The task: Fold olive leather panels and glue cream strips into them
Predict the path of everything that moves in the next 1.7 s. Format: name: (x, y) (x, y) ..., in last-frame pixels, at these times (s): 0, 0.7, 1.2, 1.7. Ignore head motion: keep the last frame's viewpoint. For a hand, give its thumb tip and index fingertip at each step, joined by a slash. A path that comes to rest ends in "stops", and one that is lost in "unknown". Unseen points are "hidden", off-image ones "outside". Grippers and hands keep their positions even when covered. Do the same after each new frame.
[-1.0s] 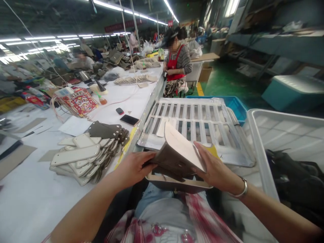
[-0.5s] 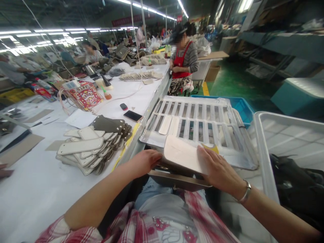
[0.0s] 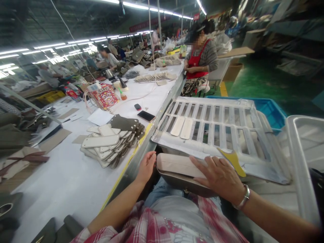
olive leather panel with cream lining: (181, 172) (182, 175) (182, 170) (194, 174)
left hand: (155, 155)/(157, 153) (160, 166)/(162, 155) (167, 164)/(173, 153) (196, 176)/(201, 175)
right hand: (198, 177)/(193, 157) (201, 190)/(194, 168) (199, 188)/(193, 165) (225, 168)/(216, 162)

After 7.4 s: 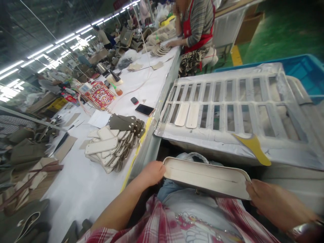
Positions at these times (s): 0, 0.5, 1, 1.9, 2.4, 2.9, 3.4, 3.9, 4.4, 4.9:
olive leather panel with cream lining: (205, 178) (206, 178) (207, 178) (207, 179) (197, 175) stops
left hand: (164, 166)/(163, 176) (163, 160)/(163, 174) (166, 164)/(163, 172) (170, 168)/(163, 168) (170, 165)/(164, 171) (219, 205)/(226, 187) (226, 212)/(233, 190) (224, 215)/(232, 188) (227, 221)/(232, 190) (228, 219)/(233, 188)

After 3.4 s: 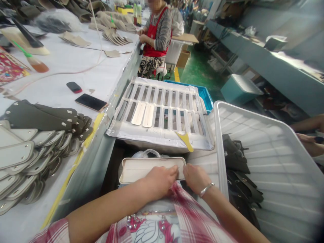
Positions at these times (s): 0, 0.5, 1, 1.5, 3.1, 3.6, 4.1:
olive leather panel with cream lining: (152, 170) (152, 170) (153, 170) (152, 170) (160, 172) (160, 175) (158, 173)
left hand: (174, 193)/(178, 174) (173, 196)/(177, 173) (176, 200)/(178, 174) (176, 199)/(178, 172) (165, 164)/(171, 160) unknown
right hand: (187, 173)/(186, 174) (182, 171)/(184, 175) (186, 167)/(185, 173) (183, 166)/(185, 172) (181, 160)/(178, 159) (181, 165)/(180, 167) (173, 160)/(166, 157)

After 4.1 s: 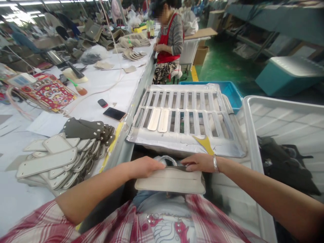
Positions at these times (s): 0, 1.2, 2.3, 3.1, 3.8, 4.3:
left hand: (159, 171)/(169, 171) (139, 175)/(146, 168) (186, 190)/(185, 193) (185, 191)/(185, 190) (185, 190)/(184, 190) (172, 188)/(172, 185)
right hand: (186, 168)/(179, 164) (166, 165)/(160, 161) (200, 192)/(198, 194) (193, 192)/(199, 211) (191, 185)/(190, 200) (184, 185)/(180, 196)

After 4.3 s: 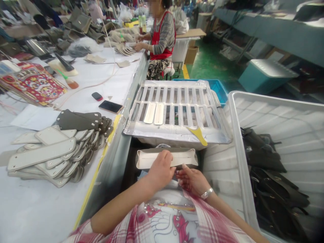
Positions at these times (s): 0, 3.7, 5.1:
olive leather panel with cream lining: (166, 159) (175, 159) (167, 160)
yellow plastic scraper: (198, 134) (202, 124) (202, 169)
left hand: (173, 166)/(173, 163) (181, 166)/(185, 146) (190, 144)/(186, 159)
right hand: (182, 164)/(179, 173) (207, 121)/(206, 125) (193, 142)/(197, 148)

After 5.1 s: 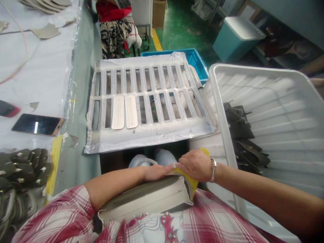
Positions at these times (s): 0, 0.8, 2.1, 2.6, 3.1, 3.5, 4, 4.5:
olive leather panel with cream lining: (147, 198) (153, 197) (151, 209) (150, 211) (147, 207) (149, 206) (149, 208) (145, 216)
yellow plastic scraper: (191, 177) (197, 185) (214, 217) (205, 207) (198, 200) (198, 197) (195, 197) (206, 224)
left hand: (174, 165)/(173, 180) (183, 178)/(189, 180) (183, 202)/(180, 176) (177, 202)/(185, 177) (177, 196)/(187, 176) (178, 195)/(190, 177) (183, 207)/(188, 179) (181, 209)/(184, 183)
right hand: (177, 164)/(184, 168) (181, 170)/(187, 174) (212, 219)/(201, 205) (199, 206)/(193, 200) (196, 203)/(191, 194) (196, 201)/(189, 191) (193, 202)/(187, 189) (198, 219)/(195, 209)

